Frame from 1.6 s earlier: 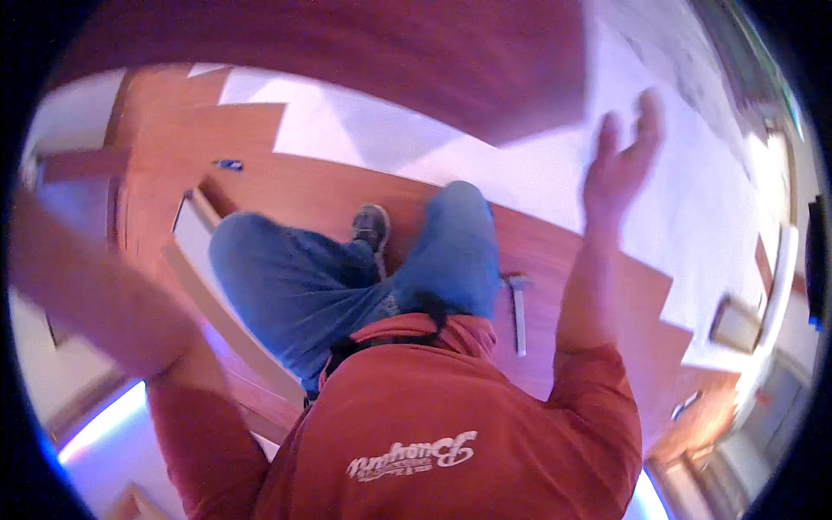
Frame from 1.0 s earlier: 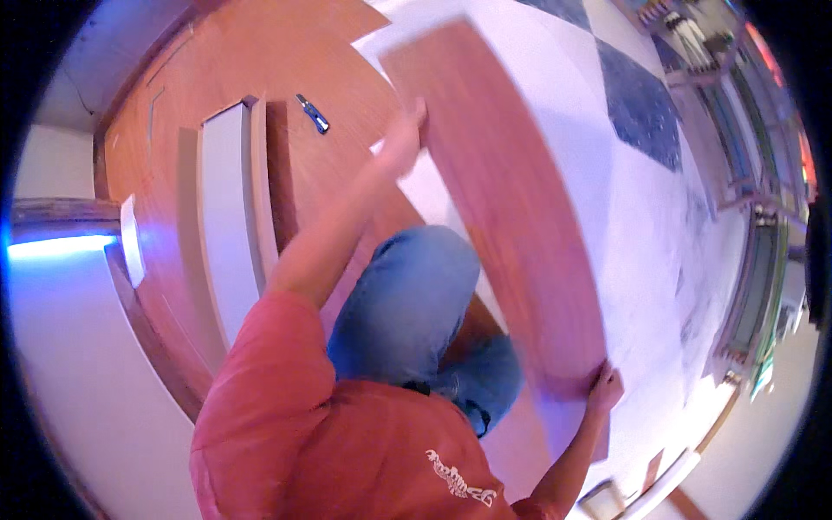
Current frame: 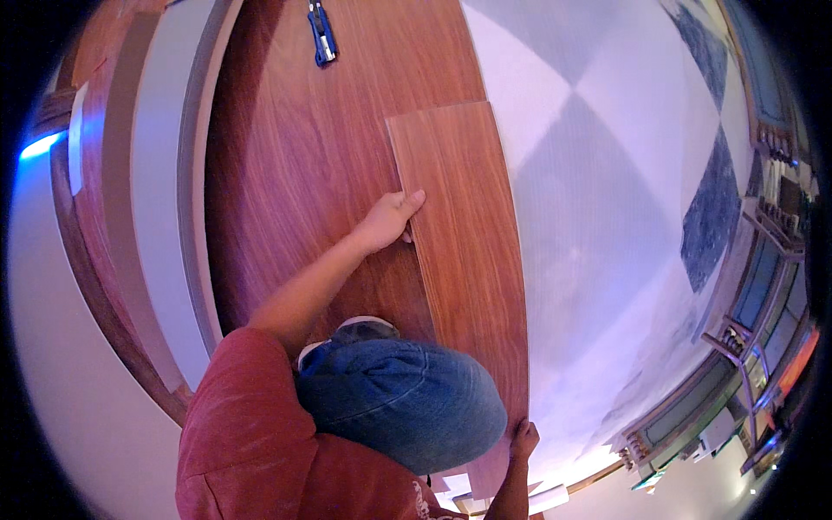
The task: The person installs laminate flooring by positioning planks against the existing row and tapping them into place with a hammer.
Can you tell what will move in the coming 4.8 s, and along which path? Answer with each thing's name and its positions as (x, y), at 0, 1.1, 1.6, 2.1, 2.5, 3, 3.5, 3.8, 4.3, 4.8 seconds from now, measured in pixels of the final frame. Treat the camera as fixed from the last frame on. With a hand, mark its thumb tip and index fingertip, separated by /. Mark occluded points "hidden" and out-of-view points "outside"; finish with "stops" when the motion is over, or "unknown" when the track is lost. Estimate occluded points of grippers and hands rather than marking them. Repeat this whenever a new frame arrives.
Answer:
wood-grain laminate plank: (476, 299) (468, 291) (472, 291) (469, 286) (466, 284) (479, 323) (475, 357) (484, 382) (480, 377) (487, 384)
left hand: (422, 193)/(424, 216) (450, 176)/(440, 179) (459, 176)/(449, 175) (458, 172)/(452, 170) (457, 188)/(455, 185) (439, 178)/(444, 170) (462, 241)/(495, 239) (489, 362)/(522, 365) (485, 359)/(517, 356) (485, 367)/(520, 364)
right hand: (526, 417)/(521, 428) (524, 414)/(520, 422) (528, 408)/(521, 419) (525, 406)/(519, 417) (521, 401)/(515, 410) (508, 388)/(507, 391) (515, 373)/(505, 375) (517, 375)/(505, 375) (514, 377)/(507, 373) (520, 415)/(512, 414)

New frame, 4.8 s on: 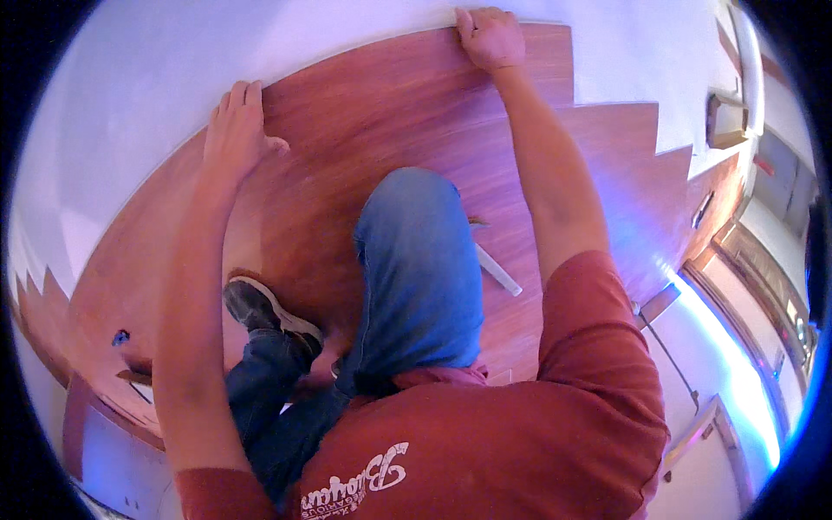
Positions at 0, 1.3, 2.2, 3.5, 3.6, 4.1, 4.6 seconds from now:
wood-grain laminate plank: (318, 120) (346, 110) (324, 109) (290, 131) (280, 148) (251, 166) (236, 176)
left hand: (275, 142)/(257, 87) (273, 149)/(256, 91) (329, 129)/(317, 56) (350, 128)/(334, 94) (352, 121)/(336, 81) (242, 161)/(225, 116) (205, 188)/(188, 142)
right hand: (455, 14)/(470, 24) (505, 18)/(510, 26) (397, 31)/(415, 39) (469, 143)/(486, 121) (481, 137)/(495, 116) stops

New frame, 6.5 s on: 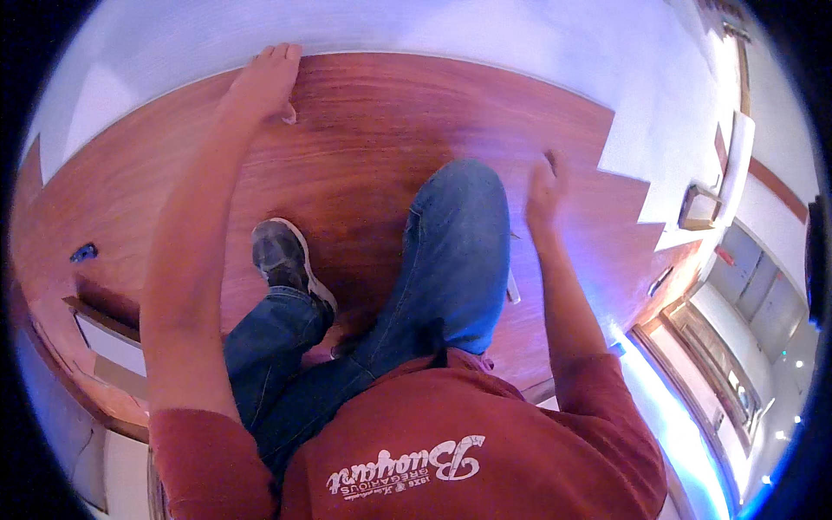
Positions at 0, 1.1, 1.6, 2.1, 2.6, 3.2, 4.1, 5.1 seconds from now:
wood-grain laminate plank: (338, 104) (306, 105) (306, 105) (306, 105) (306, 105) (306, 105) (306, 105) (405, 107)
claw hammer: (512, 281) (536, 61) (131, 70) (126, 83) (122, 88) (117, 82) (521, 134) (514, 245)
left hand: (279, 109)/(289, 60) (310, 63)/(311, 57) (336, 58)/(338, 52) (340, 58)/(342, 53) (342, 55)/(343, 45) (343, 57)/(344, 44) (303, 65)/(305, 60) (356, 77)/(361, 48)
right hand: (514, 170)/(525, 153) (536, 101)/(558, 84) (176, 50)/(173, 30) (164, 59)/(160, 39) (158, 61)/(155, 42) (155, 65)/(154, 44) (519, 165)/(534, 176) (540, 88)/(542, 85)

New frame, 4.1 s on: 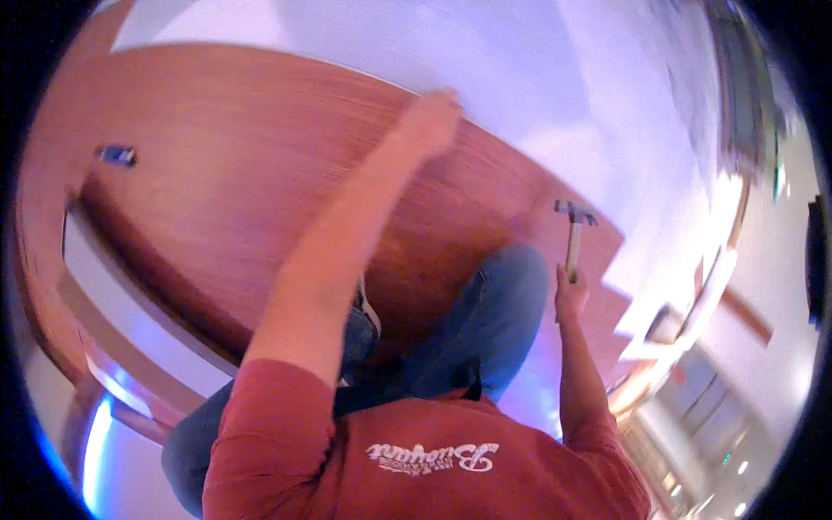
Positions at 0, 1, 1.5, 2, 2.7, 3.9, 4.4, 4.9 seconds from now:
wood-grain laminate plank: (422, 156) (469, 179) (463, 171) (449, 167) (440, 177) (407, 157) stops
claw hammer: (573, 244) (530, 326) (530, 326) (530, 326) (530, 326) hidden hidden hidden
left hand: (455, 117)/(454, 112) (481, 149)/(494, 128) (496, 145)/(493, 128) (489, 151)/(491, 131) (490, 159)/(496, 137) (130, 197)/(128, 186) (174, 85)/(176, 76) (211, 40)/(217, 31)
right hand: (561, 266)/(566, 277) (589, 210)/(589, 209) (599, 214)/(599, 214) (595, 213)/(593, 217) (584, 234)/(601, 234) (453, 111)/(452, 98) (313, 72)/(313, 52) (239, 47)/(238, 33)

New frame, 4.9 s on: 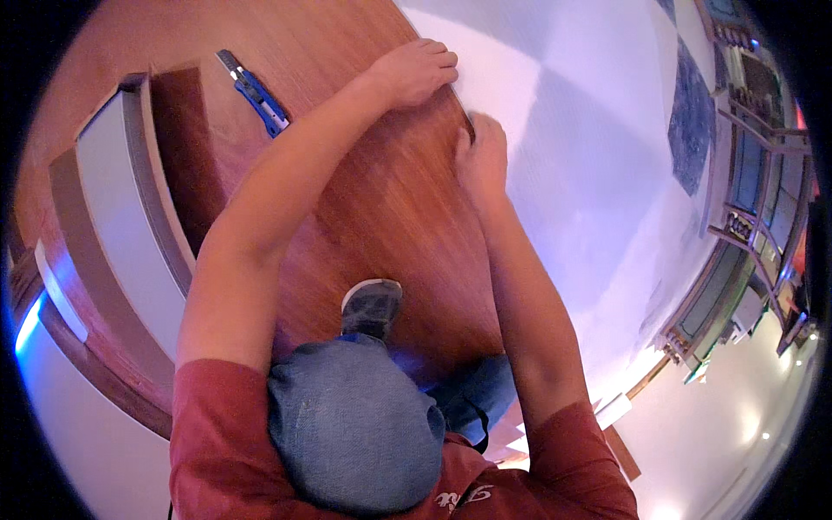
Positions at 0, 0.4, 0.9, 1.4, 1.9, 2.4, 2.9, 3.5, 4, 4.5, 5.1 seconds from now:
wood-grain laminate plank: (127, 247) (127, 247) (127, 247) (127, 247) (127, 247) (127, 247) (177, 278) (167, 347) hidden hidden (555, 81)
left hand: (440, 82)/(448, 75) (454, 84)/(453, 76) (442, 78)/(452, 72) (433, 85)/(450, 68) (219, 285)/(207, 271) (192, 329)/(182, 346) (226, 322)/(197, 335) (191, 383)/(188, 378) unknown
right hand: (464, 130)/(470, 112) (460, 95)/(462, 97) (453, 106)/(465, 94) (485, 152)/(504, 132) (509, 157)/(530, 140) (554, 322)/(573, 309) (550, 319)/(573, 308) (552, 321)/(574, 309) (551, 326)/(573, 310) unknown

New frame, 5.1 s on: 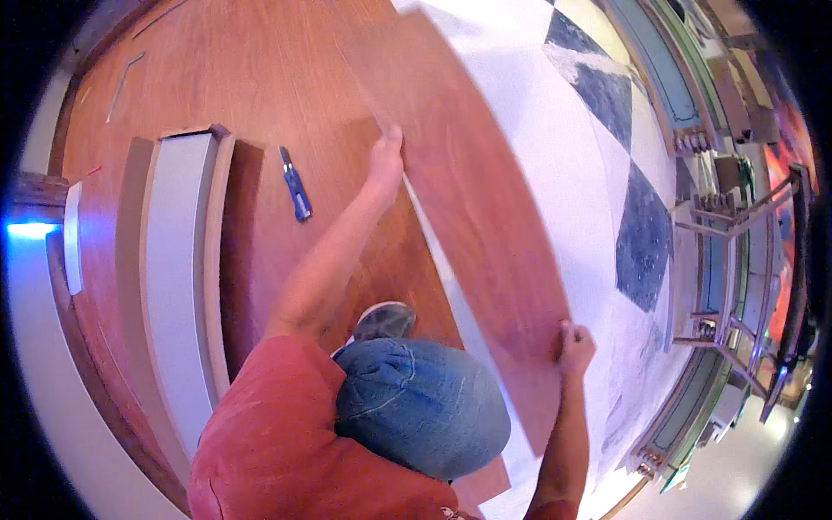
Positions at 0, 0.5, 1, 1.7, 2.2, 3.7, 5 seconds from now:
wood-grain laminate plank: (484, 214) (455, 228) (454, 218) (454, 215) (448, 212) (447, 212) (466, 289)
left hand: (395, 129)/(409, 138) (409, 173)/(409, 195) (410, 175)/(407, 197) (412, 174)/(405, 199) (427, 140)/(418, 132) (415, 130)/(418, 129) (470, 286)/(502, 275)
right hand: (563, 322)/(568, 338) (528, 332)/(530, 339) (530, 332)/(533, 338) (532, 334)/(534, 342) (526, 331)/(528, 342) (524, 332)/(526, 344) (507, 311)/(510, 325)

